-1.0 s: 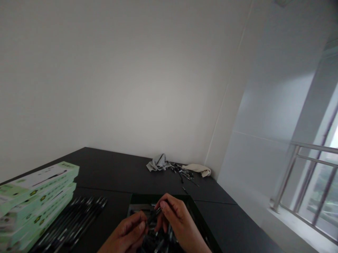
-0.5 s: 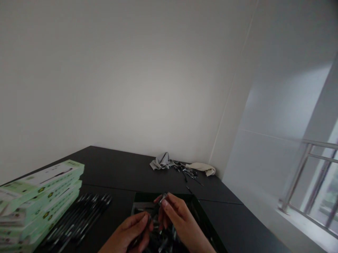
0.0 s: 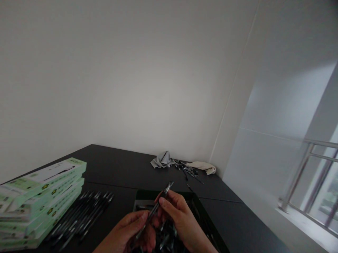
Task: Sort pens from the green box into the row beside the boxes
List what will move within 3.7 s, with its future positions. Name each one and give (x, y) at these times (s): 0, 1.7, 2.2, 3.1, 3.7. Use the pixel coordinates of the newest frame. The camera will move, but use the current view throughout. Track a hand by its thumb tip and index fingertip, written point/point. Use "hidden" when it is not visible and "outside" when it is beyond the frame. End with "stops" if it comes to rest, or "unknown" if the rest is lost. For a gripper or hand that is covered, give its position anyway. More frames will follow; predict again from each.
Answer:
black gel pen with translucent barrel: hidden hidden hidden (171, 216) (164, 218)
left hand: (151, 211)/(157, 229) (95, 182)/(93, 174) (123, 194)/(122, 184) (143, 213)/(146, 191) (156, 229)/(159, 221)
right hand: (160, 197)/(156, 205) (89, 202)/(90, 205) (157, 217)/(153, 209) (175, 221)/(175, 233) (183, 219)/(176, 206)

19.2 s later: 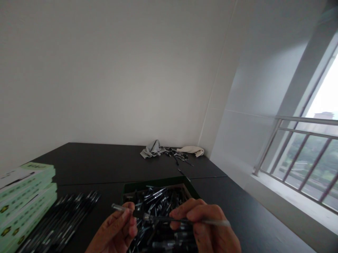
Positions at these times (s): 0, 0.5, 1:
black gel pen with translucent barrel: (190, 221) (179, 215) (207, 221)
right hand: (196, 222)/(185, 220) (180, 203)/(170, 215) (197, 218)/(187, 213)

